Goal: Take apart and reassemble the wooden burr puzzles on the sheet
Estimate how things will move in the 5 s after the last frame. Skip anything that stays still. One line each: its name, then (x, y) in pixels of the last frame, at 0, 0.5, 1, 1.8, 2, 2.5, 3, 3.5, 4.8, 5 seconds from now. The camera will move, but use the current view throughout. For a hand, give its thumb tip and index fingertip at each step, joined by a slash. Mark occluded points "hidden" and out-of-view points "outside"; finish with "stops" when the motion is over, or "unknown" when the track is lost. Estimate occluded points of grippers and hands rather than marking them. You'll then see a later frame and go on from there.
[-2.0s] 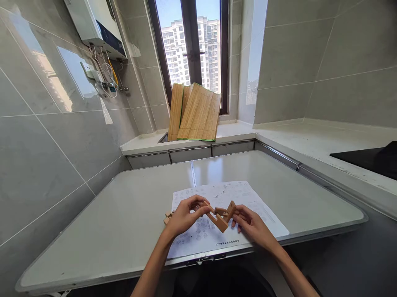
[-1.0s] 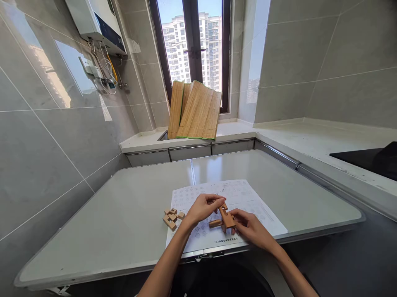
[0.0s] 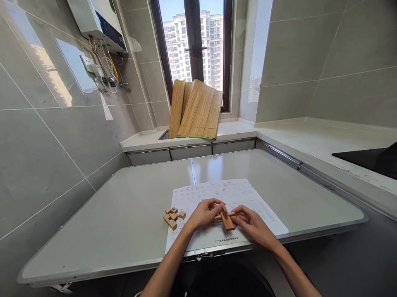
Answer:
dark wooden notched slat: (227, 222) (228, 214) (228, 214) (248, 186) stops
dark wooden notched slat: (218, 218) (219, 210) (219, 211) (244, 189) (245, 186) stops
dark wooden slotted slat: (228, 214) (230, 206) (229, 206) hidden hidden hidden hidden hidden hidden hidden
light wooden notched block: (171, 222) (171, 222) (171, 222) (171, 222) (171, 222) (171, 223) (169, 221) (171, 222) (177, 219) (180, 214)
light wooden notched block: (172, 212) (172, 212) (172, 212) (172, 212) (172, 212) (172, 212) (172, 212) (172, 212) (208, 208) (213, 203)
left hand: (226, 204)/(227, 208) (237, 223)/(229, 200) (235, 224)/(228, 202) (187, 214)/(183, 203) (185, 219)/(175, 203) (182, 218)/(173, 203) (179, 218)/(169, 205) (181, 220)/(171, 206) (184, 228)/(178, 210) (189, 223)/(182, 205)
right hand: (232, 216)/(231, 217) (237, 213)/(237, 215) (237, 213)/(238, 216) (254, 186)/(255, 188) (255, 183)/(256, 185) (254, 183)/(256, 183) (247, 195)/(247, 191) (223, 215)/(219, 215) (209, 213)/(210, 210) (215, 208)/(215, 207)

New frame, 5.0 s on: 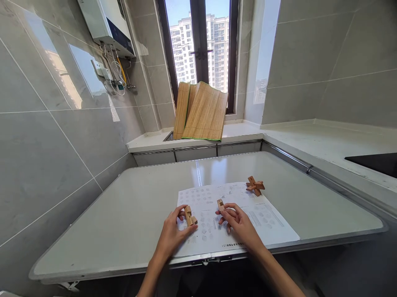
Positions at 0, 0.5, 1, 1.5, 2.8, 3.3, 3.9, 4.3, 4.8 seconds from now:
light wooden notched block: (189, 215) (210, 220) (210, 222) (211, 223) (212, 231) (212, 237) (205, 225) (205, 225) (207, 230)
light wooden notched block: (221, 205) (222, 209) (221, 211) (213, 224) (208, 225) (210, 227) (204, 220) (205, 219) (205, 224)
light wooden key block: (194, 220) (194, 220) (194, 220) (194, 220) (194, 220) (186, 217) (208, 207) (211, 228) (207, 227)
left hand: (196, 225)/(188, 207) (217, 234)/(209, 210) (218, 236)/(211, 212) (219, 237)/(212, 213) (221, 244)/(213, 219) (221, 247)/(214, 231) (214, 234)/(205, 215) (215, 235)/(205, 215) (218, 243)/(209, 218)
right hand: (223, 211)/(222, 210) (231, 207)/(224, 207) (226, 215)/(223, 211) (219, 229)/(216, 219) (213, 214)/(213, 212) (191, 227)/(194, 220) (221, 206)/(220, 210) (231, 224)/(223, 228) (223, 228)/(217, 230)

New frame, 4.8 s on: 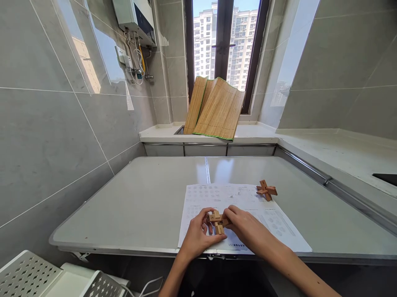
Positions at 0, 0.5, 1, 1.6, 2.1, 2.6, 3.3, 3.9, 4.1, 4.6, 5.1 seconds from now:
light wooden notched block: (218, 224) (218, 228) (219, 225) (236, 218) (277, 206) stops
light wooden notched block: (215, 218) (213, 221) (213, 220) (230, 216) (271, 205) (270, 201) hidden hidden hidden hidden hidden
light wooden key block: (223, 220) (221, 222) (222, 220) (239, 218) hidden hidden hidden hidden hidden hidden hidden
left hand: (226, 238)/(218, 213) (227, 241)/(220, 216) (227, 240)/(219, 215) (226, 239)/(220, 212) (225, 234)/(222, 219) (225, 231)/(223, 220) stops
right hand: (232, 224)/(226, 226) (226, 224)/(218, 226) (228, 224)/(220, 214) (243, 214)/(242, 217) (281, 203)/(283, 203) (270, 212)/(272, 212) (246, 216)/(246, 220) stops

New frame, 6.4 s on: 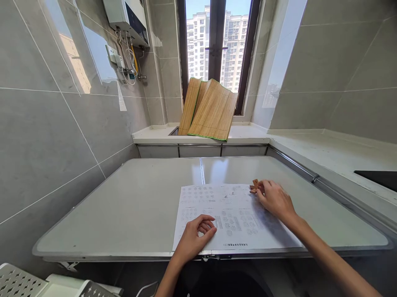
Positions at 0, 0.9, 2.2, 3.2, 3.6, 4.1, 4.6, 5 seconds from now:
dark wooden notched slat: (256, 186) (222, 213) (215, 230) (188, 198) stops
dark wooden notched slat: (253, 191) (214, 213) (204, 228) (216, 204) (217, 205) (218, 204) (222, 206) (216, 204)
dark wooden slotted slat: hidden (225, 210) (215, 222) (221, 211) (224, 211) (224, 207) (232, 211) (228, 210)
left hand: (217, 228)/(217, 222) (220, 236)/(208, 208) (224, 249)/(213, 209) (196, 204)/(185, 190) (197, 204)/(187, 189) (218, 199)/(216, 208) (217, 200)/(216, 210) (209, 196)/(204, 211)
right hand: (259, 191)/(259, 190) (230, 208)/(227, 211) (224, 227)/(217, 224) (225, 211)/(224, 210) (226, 211)/(225, 211) (229, 211)/(226, 206) (232, 209)/(224, 207) (230, 207)/(224, 204)

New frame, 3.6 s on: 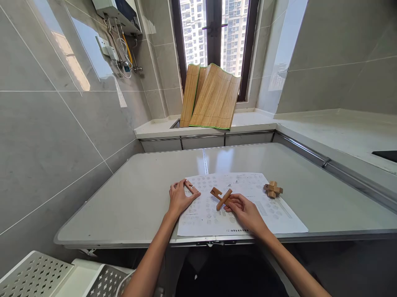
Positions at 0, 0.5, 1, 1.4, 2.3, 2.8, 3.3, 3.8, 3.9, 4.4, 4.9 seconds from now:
dark wooden notched slat: (217, 194) (218, 193) (221, 195) (214, 193) (188, 196) (187, 197) (185, 194) stops
dark wooden slotted slat: (224, 200) (223, 196) (230, 200) (226, 199) (216, 203) (203, 190) (195, 187) stops
left hand: (198, 194)/(188, 180) (218, 189)/(216, 197) (217, 190)/(216, 199) (208, 186)/(204, 200) (180, 189)/(181, 199) (181, 188)/(180, 197) (183, 188)/(181, 195) (184, 202)/(180, 212) stops
right hand: (227, 200)/(227, 199) (230, 199)/(227, 194) (232, 197)/(225, 195) (229, 195)/(224, 192) (218, 197)/(215, 201) (202, 186)/(204, 186) (196, 185)/(197, 183) (227, 201)/(225, 206) stops

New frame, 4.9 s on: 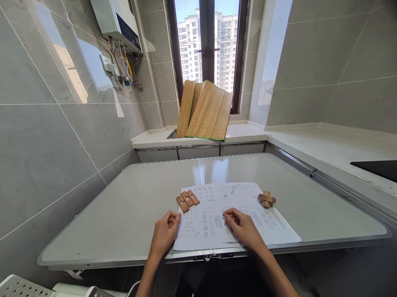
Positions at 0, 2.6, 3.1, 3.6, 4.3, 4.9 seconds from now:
light wooden notched block: (267, 200) hidden hidden (261, 200) (218, 215) (211, 225)
light wooden notched block: hidden hidden hidden hidden (213, 214) (207, 222)
left hand: (182, 214)/(177, 225) (181, 213)/(178, 225) (182, 214)/(178, 225) (182, 214)/(178, 225) (217, 225)/(211, 210) (220, 235)/(211, 210)

